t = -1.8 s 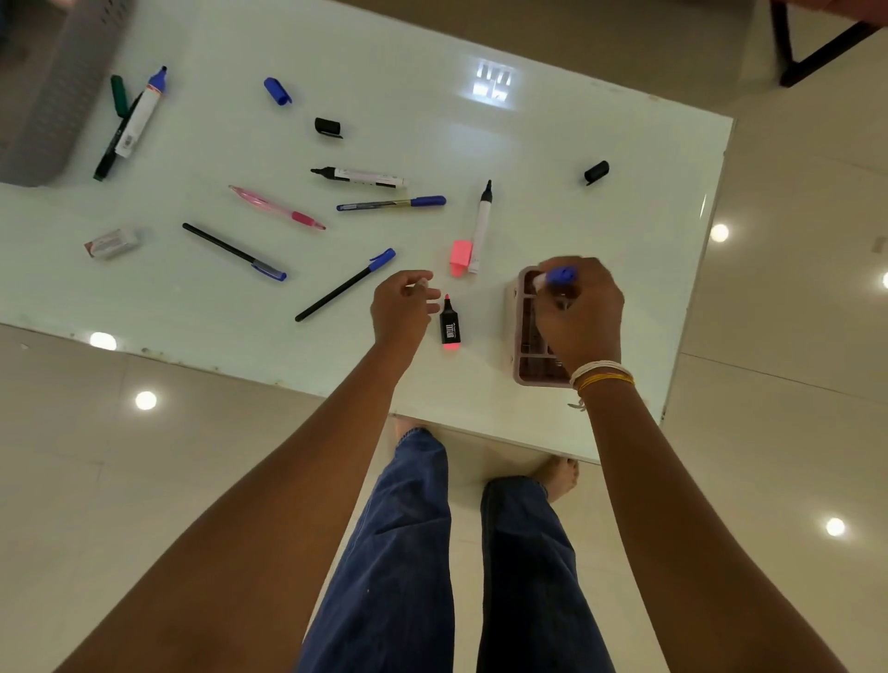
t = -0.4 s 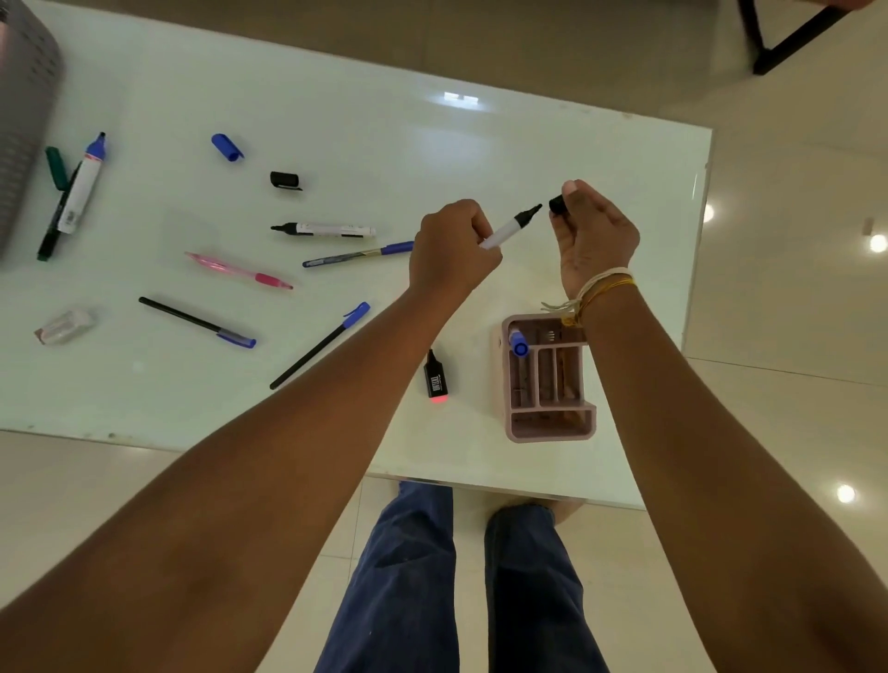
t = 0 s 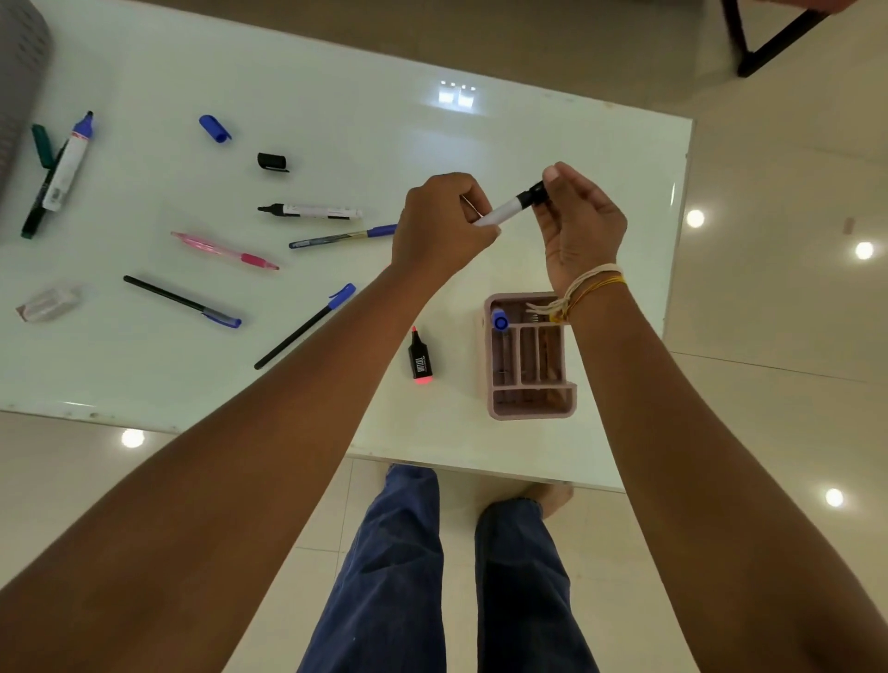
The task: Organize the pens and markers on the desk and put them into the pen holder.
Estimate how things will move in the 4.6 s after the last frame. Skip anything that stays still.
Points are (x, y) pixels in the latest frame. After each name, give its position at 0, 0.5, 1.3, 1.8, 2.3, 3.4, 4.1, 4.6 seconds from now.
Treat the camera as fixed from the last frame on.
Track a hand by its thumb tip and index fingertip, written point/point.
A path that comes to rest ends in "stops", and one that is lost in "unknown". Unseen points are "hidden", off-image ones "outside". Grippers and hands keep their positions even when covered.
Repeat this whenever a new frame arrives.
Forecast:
mauve pen holder: (529, 355) (529, 355) (529, 355) (521, 329) (495, 229) stops
white marker with black tip: (499, 214) (527, 219) (537, 312) (528, 180) stops
black marker cap: (537, 193) (553, 206) (549, 311) (550, 166) stops
black-bodied pink highlighter: (420, 358) (420, 358) (420, 358) (420, 358) (420, 358) (410, 350) (391, 320) (408, 311)
pink highlighter cap: (408, 289) (408, 289) (408, 289) (408, 289) hidden (410, 308) (401, 311) (412, 287)
left hand: (497, 226)/(480, 215) (523, 221)/(521, 230) (493, 288)/(495, 288) (486, 325)/(477, 290) (401, 261)/(410, 235) (418, 354)/(399, 355) (408, 326)/(396, 316) (412, 299)/(409, 290)
right hand: (543, 181)/(550, 172) (561, 206)/(572, 191) (573, 282)/(552, 293) (565, 316)/(548, 320) (549, 270)/(536, 267) (403, 310)/(414, 286) (404, 297)/(414, 287) (421, 274)/(422, 269)

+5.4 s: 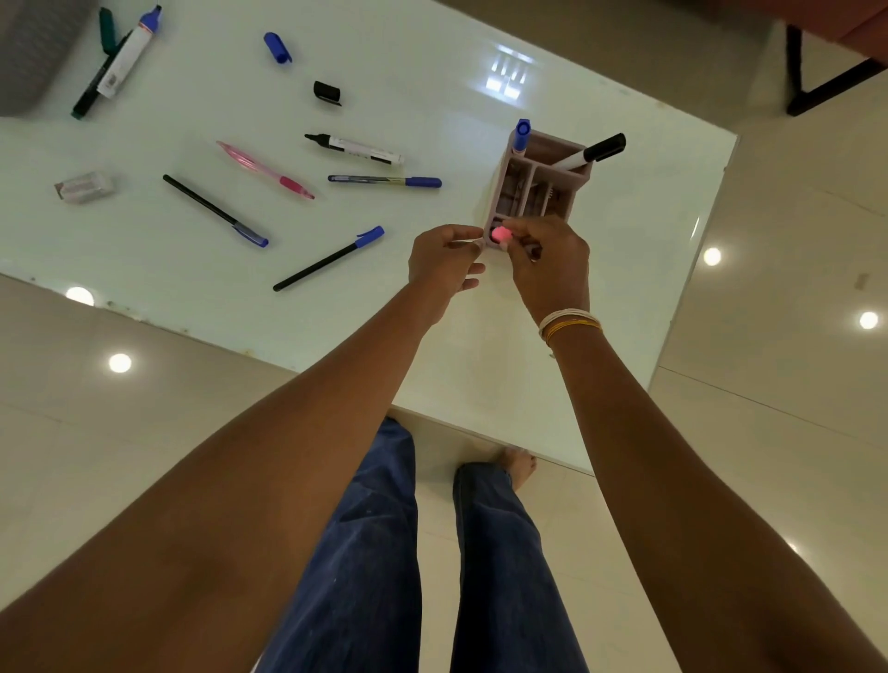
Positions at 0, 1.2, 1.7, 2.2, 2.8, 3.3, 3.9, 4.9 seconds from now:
mauve pen holder: (537, 189) (529, 203) (527, 203) (534, 204) (534, 204) (534, 204) (534, 204) (523, 204)
black-bodied pink highlighter: (498, 235) (562, 208) (547, 211) stops
pink highlighter cap: (502, 233) (595, 194) (551, 195) stops
white eraser in wrapper: (85, 187) (85, 187) (85, 187) (85, 187) (85, 187) (82, 190) (281, 146) (550, 213)
left hand: (479, 241)/(476, 229) (494, 228)/(480, 197) (492, 236)/(472, 185) (357, 244)/(361, 236) (214, 214)/(217, 199) (105, 227)/(101, 214) (295, 238)/(280, 209) (498, 245)/(488, 233)
right hand: (504, 235)/(503, 225) (586, 191)/(594, 195) (584, 175)/(582, 210) (412, 170)/(410, 198) (247, 143)/(249, 143) (98, 191)/(85, 166) (296, 157)/(301, 140) (564, 209)/(562, 188)

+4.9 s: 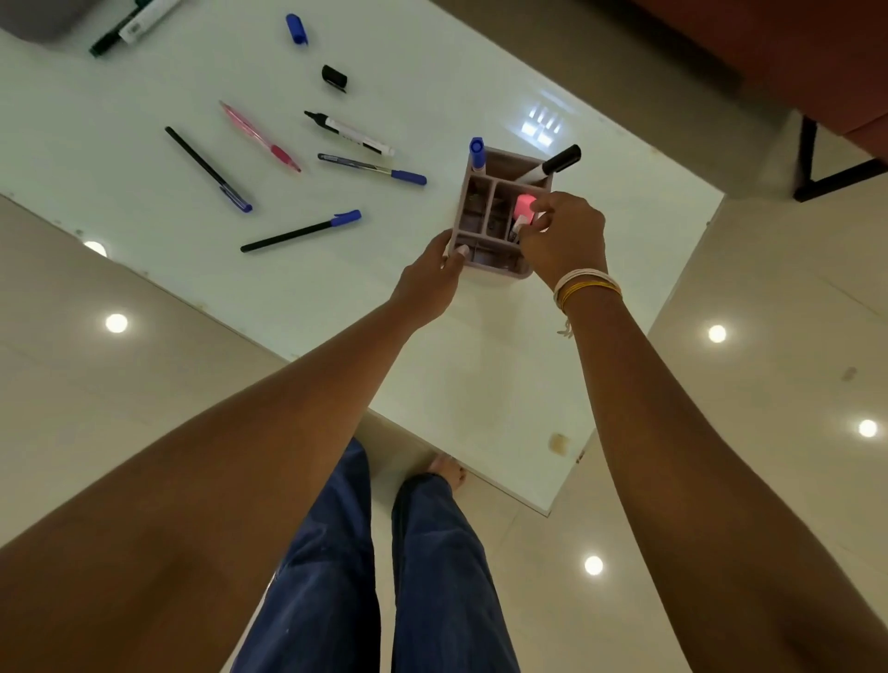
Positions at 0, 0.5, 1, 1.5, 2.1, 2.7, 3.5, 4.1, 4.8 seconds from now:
black pen with solid blue cap: (301, 230) (301, 230) (312, 236) (305, 195) (320, 176) (412, 198) (482, 163) (479, 202) (468, 188)
clear gel pen with blue cap: (372, 168) (372, 168) (372, 168) (362, 162) (370, 194) (530, 173) (473, 149) stops
left hand: (463, 244)/(460, 234) (327, 244)/(338, 235) (292, 249)/(290, 243) (295, 229)/(298, 222) (312, 203)/(312, 197) (396, 228)/(402, 221) (457, 203)/(463, 185) (453, 242)/(448, 206) (441, 230)/(448, 198)
right hand: (532, 220)/(535, 201) (387, 206)/(377, 200) (337, 206)/(359, 226) (373, 152)/(387, 164) (388, 207)/(390, 204) (554, 155)/(570, 157) (474, 168)/(477, 171) (476, 212)/(483, 202) (461, 185)/(467, 195)

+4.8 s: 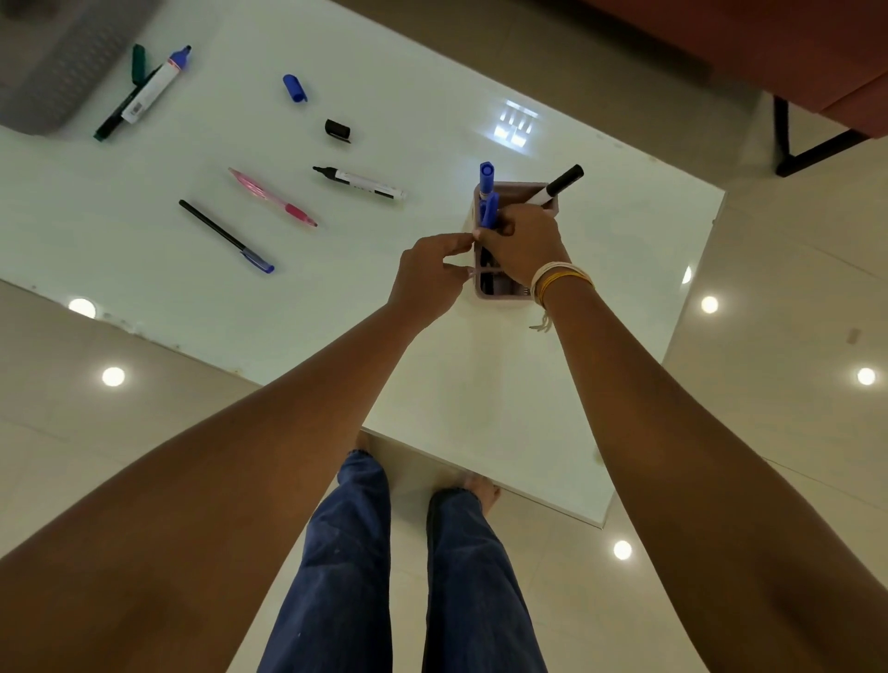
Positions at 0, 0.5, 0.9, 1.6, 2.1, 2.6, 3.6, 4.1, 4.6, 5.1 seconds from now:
black pen with solid blue cap: (488, 225) (493, 216) (493, 229) (483, 204) stops
white labelled marker with black tip: (357, 182) (357, 182) (357, 182) (357, 182) (357, 182) (338, 177) (289, 197) (305, 208) (356, 251) (551, 231)
black marker cap with clip: (339, 130) (339, 130) (339, 130) (339, 130) (339, 130) (339, 130) (281, 181) (295, 196) (355, 189) (609, 201)
left hand: (468, 269)/(469, 236) (465, 270)/(463, 239) (456, 259)/(452, 227) (423, 267)/(421, 237) (274, 271)/(278, 265) (210, 238)/(219, 242) (245, 157)/(268, 162) (263, 172)/(282, 166) (332, 168)/(355, 153) (473, 271)/(462, 240)
right hand: (482, 223)/(487, 231) (490, 211)/(495, 213) (482, 233)/(488, 232) (470, 233)/(483, 227) (312, 246)/(312, 239) (342, 176)/(348, 158) (280, 194)/(280, 186) (285, 202)/(285, 207) (344, 212)/(336, 221) (568, 211)/(593, 214)

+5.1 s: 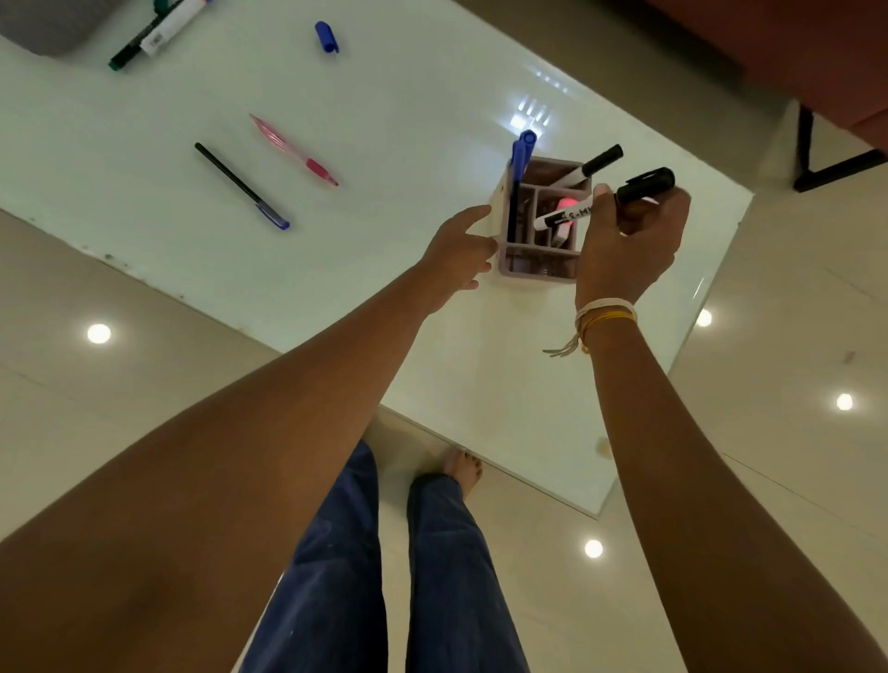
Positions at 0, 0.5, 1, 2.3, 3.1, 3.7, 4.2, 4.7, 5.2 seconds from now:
white labelled marker with black tip: (590, 207) (615, 234) (576, 263) hidden hidden (577, 259) stops
black marker cap with clip: (649, 183) (664, 215) (600, 246) hidden hidden (599, 248) stops
white marker with blue tip: (175, 24) (175, 24) (175, 24) (175, 24) (243, 58) (361, 180) (430, 262) (537, 257) (579, 236)
blue marker cap: (326, 36) (326, 36) (326, 36) (307, 54) (324, 51) (417, 139) (453, 231) (568, 231) (636, 215)
left hand: (499, 244)/(490, 212) (509, 259)/(496, 216) (511, 254)/(498, 219) (161, 60)/(146, 33) (217, 81)/(220, 74) (326, 200)/(329, 185) (409, 284)/(419, 285) (513, 273)/(535, 295) (494, 259)/(503, 258)
right hand: (609, 188)/(635, 193) (630, 219)/(639, 219) (602, 248)/(613, 235) (299, 53)/(300, 50) (312, 53)/(319, 40) (400, 130)/(408, 125) (461, 225)/(450, 215) (579, 235)/(568, 220) (620, 219)/(640, 204)

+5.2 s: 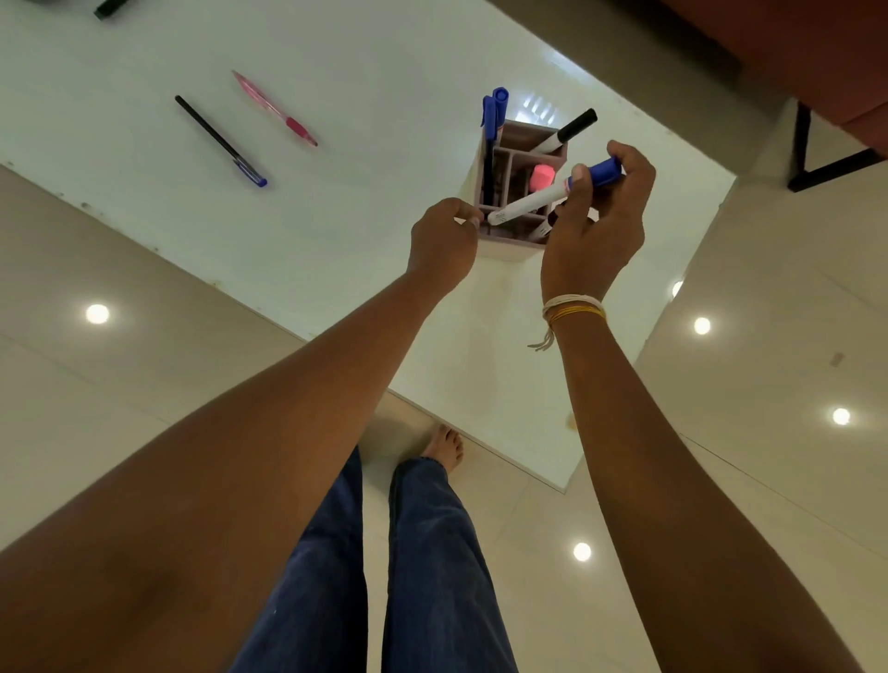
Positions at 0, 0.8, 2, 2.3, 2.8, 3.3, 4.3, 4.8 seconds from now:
white marker with blue tip: (547, 196) (540, 235) stops
blue marker cap: (601, 173) (559, 235) stops
black pen with translucent blue cap: (221, 140) (221, 140) (159, 73) (150, 84) (136, 83) stops
thin black marker with green end: (110, 7) (110, 7) outside outside (144, 6) (162, 14) (165, 22) (273, 62)
green pen cap: outside outside outside outside outside outside outside (305, 39)
left hand: (465, 219)/(475, 221) (379, 204)/(389, 202) outside (105, 4)/outside (111, 32)/(110, 24) (109, 34)/(112, 30) (116, 31)/(128, 30) (222, 72)/(241, 85)
right hand: (581, 172)/(603, 159) (434, 163)/(425, 153) (184, 93)/(185, 85) (176, 90)/(182, 88) outside outside outside (296, 5)/(285, 2)

